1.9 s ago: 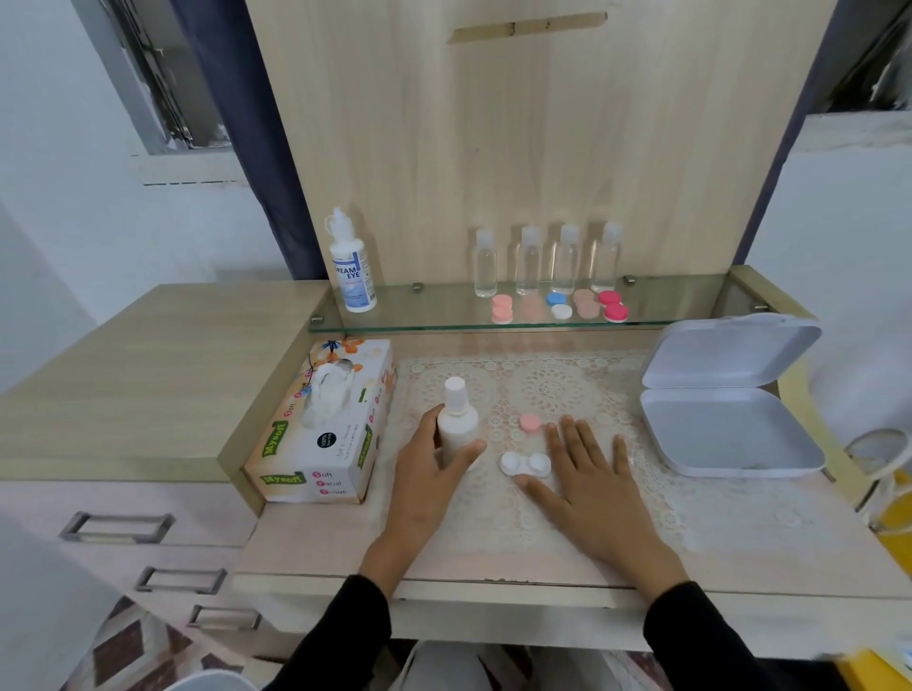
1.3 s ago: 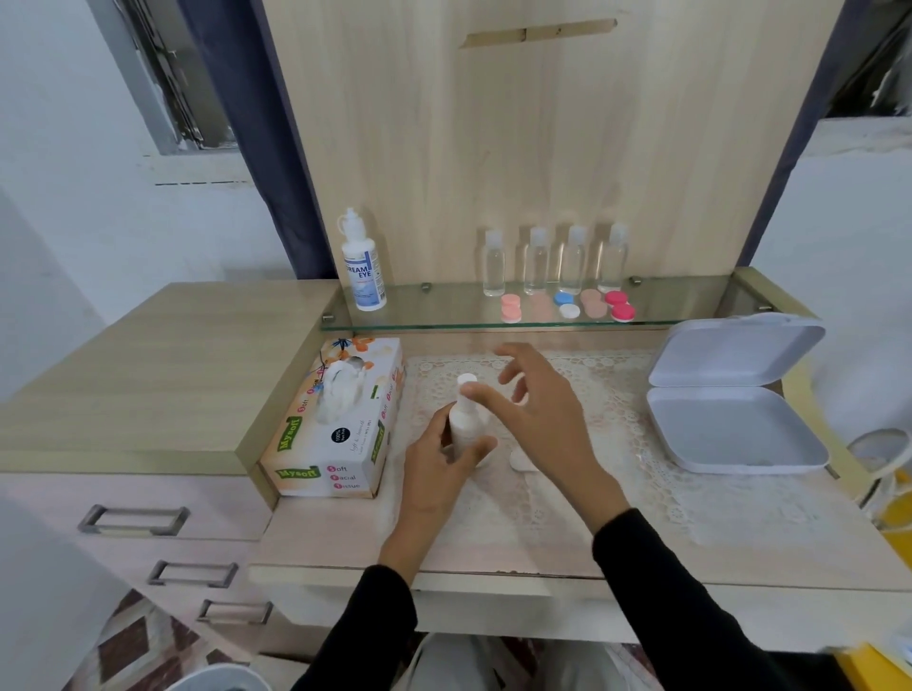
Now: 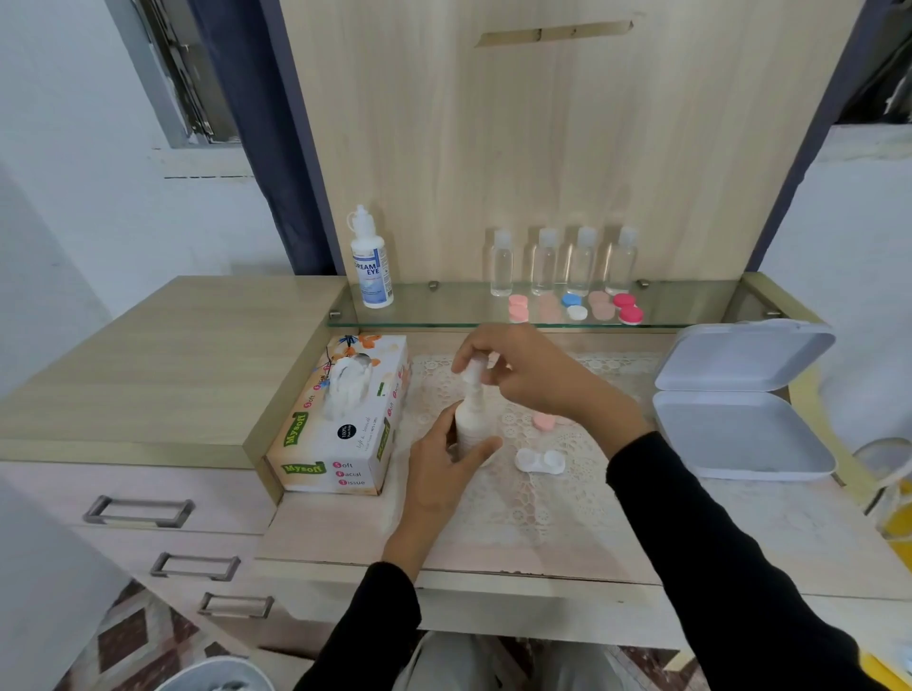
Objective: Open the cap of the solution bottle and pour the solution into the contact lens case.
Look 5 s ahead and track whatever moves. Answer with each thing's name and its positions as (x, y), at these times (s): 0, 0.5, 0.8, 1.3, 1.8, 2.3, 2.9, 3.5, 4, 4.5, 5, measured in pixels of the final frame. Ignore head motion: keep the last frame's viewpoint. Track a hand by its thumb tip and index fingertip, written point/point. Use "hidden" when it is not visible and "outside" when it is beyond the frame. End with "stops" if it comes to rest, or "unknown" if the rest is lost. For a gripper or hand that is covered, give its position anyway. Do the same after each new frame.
small white solution bottle: (473, 422) (475, 421) (476, 422) (477, 421) (563, 374) (580, 436) (572, 434) (566, 429) (566, 429) (591, 429) (597, 431)
small white bottle cap: (477, 363) (502, 412) stops
left hand: (501, 437)/(481, 406) (503, 437)/(478, 397) (499, 438)/(476, 398) (496, 451)/(479, 405) (521, 467)/(511, 426) (522, 465)/(519, 446) stops
right hand: (498, 374)/(459, 371) (504, 415)/(497, 402) (504, 402)/(492, 378) (467, 447)/(468, 407) (542, 398)/(566, 364) (593, 463)/(587, 416) (603, 461)/(582, 414) (602, 447)/(573, 408) (599, 441)/(569, 409) (611, 460)/(594, 409) (626, 454)/(602, 410)

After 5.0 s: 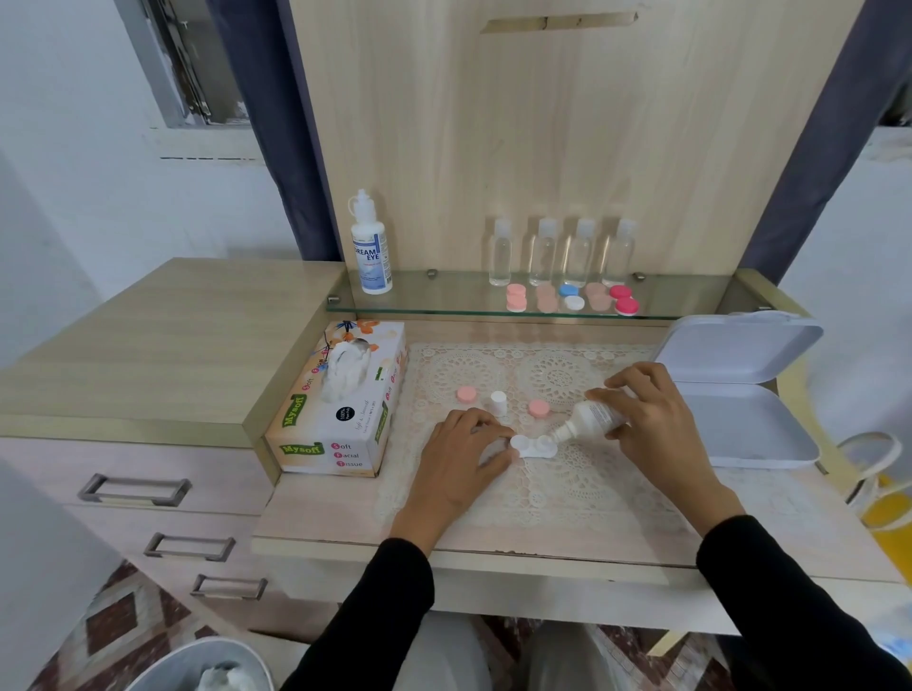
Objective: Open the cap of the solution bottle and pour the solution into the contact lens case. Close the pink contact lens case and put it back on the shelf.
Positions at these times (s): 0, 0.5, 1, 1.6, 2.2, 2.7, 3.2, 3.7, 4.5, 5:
small white solution bottle: (591, 419) (589, 418) (595, 423) (567, 387) (464, 362) (458, 386) stops
small white bottle cap: (499, 402) (499, 402) (499, 402) (499, 402) hidden hidden (497, 406) (481, 408) stops
round pink lens case lid: (466, 393) (466, 393) (466, 393) (466, 393) hidden hidden hidden hidden (478, 391) (503, 408)
left hand: (512, 449)/(513, 431) (513, 449)/(513, 431) (512, 448)/(513, 430) (515, 448)/(515, 428) (507, 448)/(494, 459) (419, 419)/(408, 380) (447, 430)/(434, 397) (454, 413)/(433, 398) (449, 425)/(429, 393) (442, 421)/(442, 412)
right hand: (618, 441)/(596, 398) (619, 428)/(595, 396) (613, 437)/(599, 399) (542, 417)/(562, 372) (450, 385)/(464, 355) (453, 419)/(457, 369) (514, 411)/(508, 387) (481, 410)/(476, 392) (512, 393)/(473, 383) (556, 413)/(540, 393)

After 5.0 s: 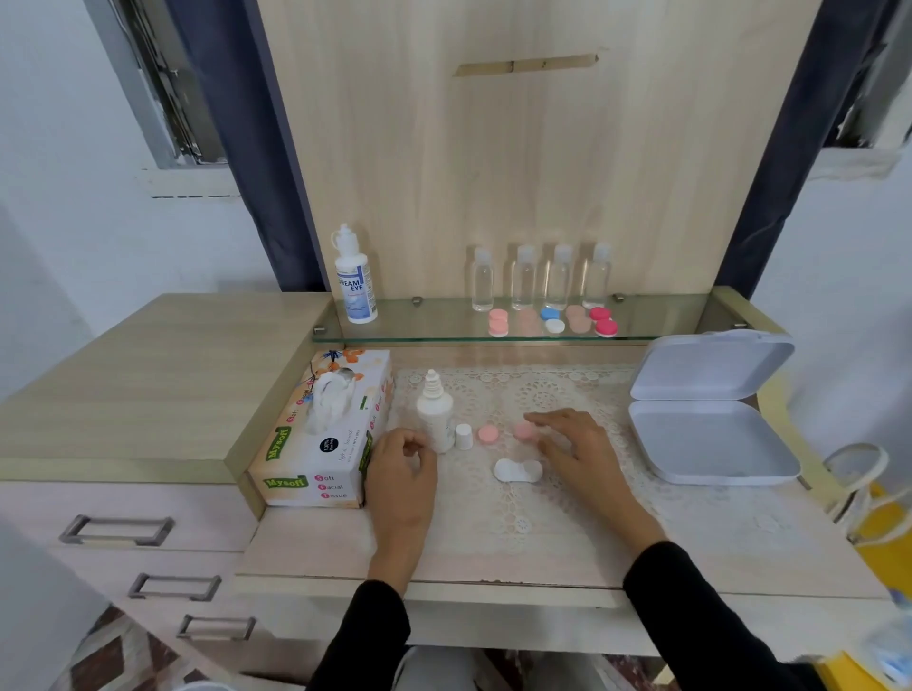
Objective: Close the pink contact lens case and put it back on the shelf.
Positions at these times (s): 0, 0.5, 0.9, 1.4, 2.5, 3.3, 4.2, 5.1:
round pink lens case lid: (487, 433) (492, 446) (497, 456) (502, 469) stops
round pink lens case lid: (524, 429) (524, 431) (524, 431) (524, 431) (524, 431) (524, 431) (535, 440) (528, 468)
left hand: (427, 448)/(426, 440) (484, 440)/(500, 416) (493, 436)/(497, 423) (515, 470)/(512, 452) (505, 478)/(515, 457) (516, 481)/(513, 456) stops
right hand: (539, 437)/(524, 417) (531, 477)/(528, 455) (528, 477)/(527, 455) (528, 477)/(525, 456) (527, 476)/(523, 457) (527, 476)/(524, 458) (534, 443)/(534, 433) (531, 473)/(522, 462)

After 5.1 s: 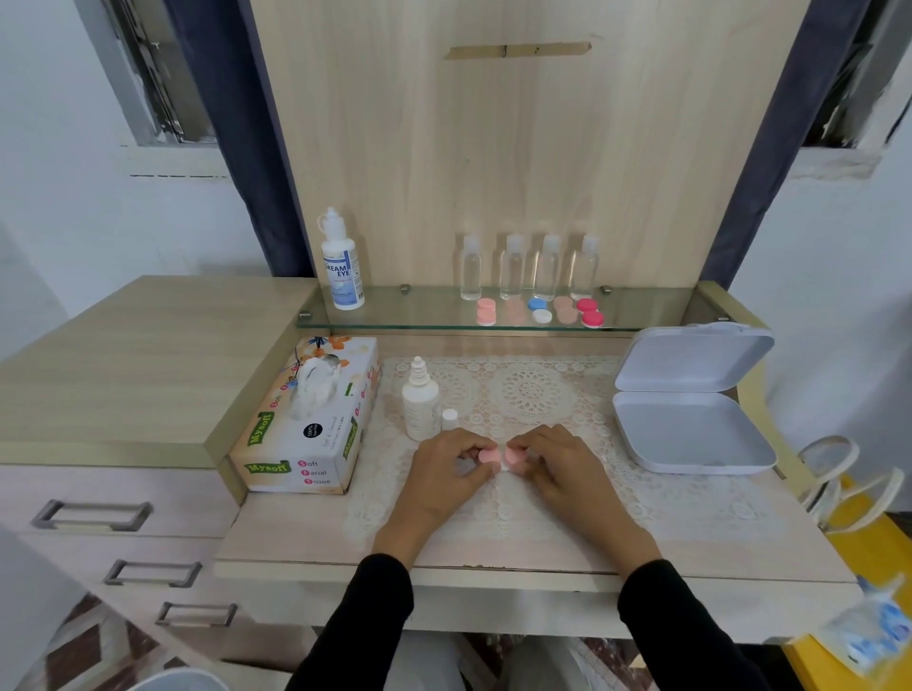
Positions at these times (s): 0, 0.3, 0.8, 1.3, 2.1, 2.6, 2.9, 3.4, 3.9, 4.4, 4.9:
white-based pink contact lens case: (502, 460) (502, 461) (503, 461) (504, 462) (502, 462) (503, 462) (503, 463) (503, 456) (504, 454) (502, 398) (453, 312)
round pink lens case lid: (489, 456) (489, 456) (489, 457) (489, 457) (489, 458) (490, 457) (490, 458) (490, 447) (492, 444) (495, 388) (451, 304)
round pink lens case lid: (513, 456) (515, 455) (514, 455) (515, 457) (514, 458) (516, 457) (515, 458) (514, 457) (515, 457) (508, 407) (454, 317)
left hand: (497, 465)/(495, 444) (497, 464)/(496, 442) (498, 465)/(497, 444) (498, 466)/(496, 445) (498, 466)/(498, 445) (499, 467)/(497, 444) (499, 466)/(496, 444) (489, 472)/(473, 430) (483, 480)/(466, 428) (487, 479)/(467, 426) (480, 477)/(467, 461)
right hand: (516, 461)/(507, 450) (503, 467)/(513, 440) (504, 463)/(512, 441) (508, 464)/(506, 438) (514, 466)/(505, 450) (515, 462)/(517, 457) (509, 466)/(510, 457) (512, 461)/(510, 454) (516, 463)/(511, 456) (499, 416)/(512, 407) (452, 321)/(465, 315)

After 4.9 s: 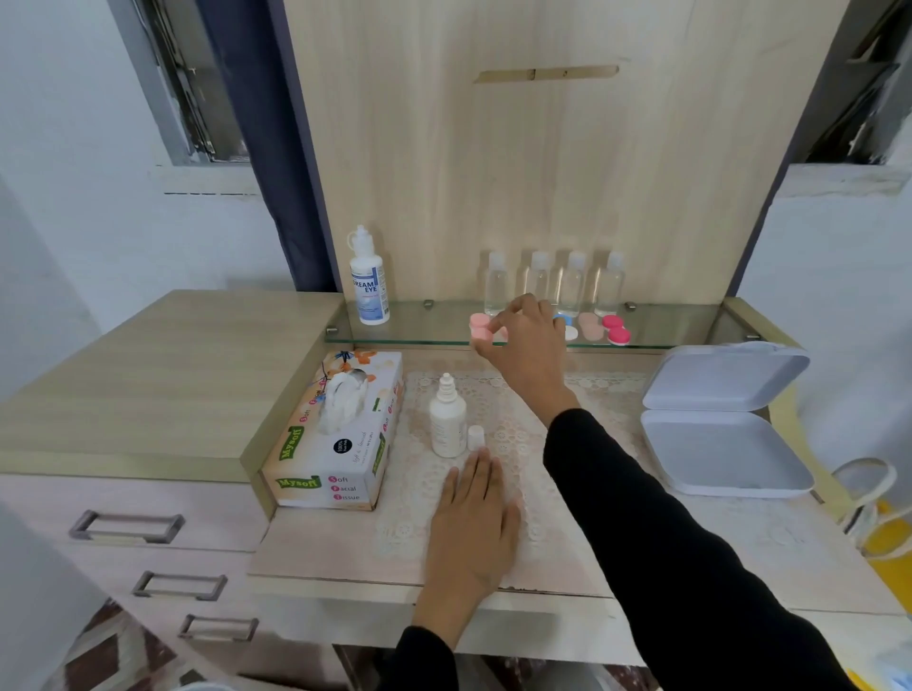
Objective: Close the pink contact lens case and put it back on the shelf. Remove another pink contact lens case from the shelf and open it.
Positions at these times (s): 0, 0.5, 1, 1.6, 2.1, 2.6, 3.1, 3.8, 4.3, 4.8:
peach-pink contact lens case: hidden hidden hidden (514, 327) (530, 373) (540, 468) stops
round peach-pink lens case lid: hidden hidden hidden (512, 323) (519, 364) (530, 467) stops
left hand: (508, 496)/(493, 479) (513, 497)/(494, 475) (514, 499)/(494, 470) (515, 502)/(497, 473) (514, 495)/(493, 444) (518, 495)/(494, 445) (522, 492)/(496, 447) (527, 469)/(533, 449) (521, 474)/(527, 459) (516, 480)/(526, 462)
right hand: (479, 338)/(491, 331) (480, 330)/(499, 326) (475, 331)/(502, 318) (505, 329)/(515, 326) (541, 377)/(534, 371) (562, 473)/(541, 447) (553, 485)/(541, 456) (542, 480)/(535, 460) stops

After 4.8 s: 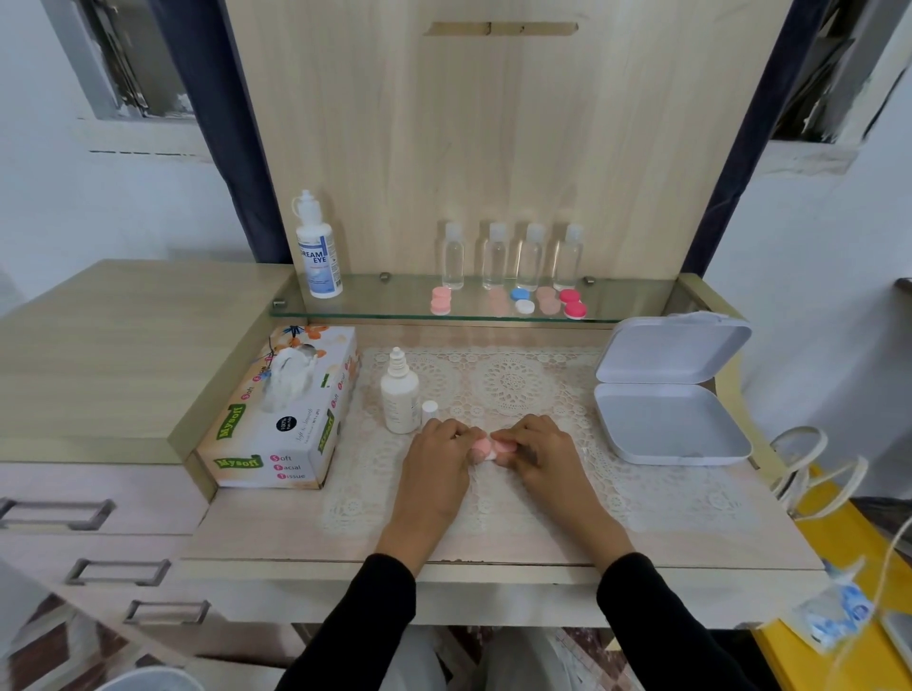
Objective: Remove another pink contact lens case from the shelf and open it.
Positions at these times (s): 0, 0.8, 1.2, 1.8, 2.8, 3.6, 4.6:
round peach-pink lens case lid: (480, 446) (481, 446) (479, 445) (479, 446) (479, 444) (468, 430) (474, 416)
left hand: (469, 455)/(480, 437) (469, 455)/(481, 438) (485, 448)/(475, 434) (474, 453)/(482, 430) (480, 455)/(482, 417) (468, 437)/(469, 414) (491, 453)/(481, 432)

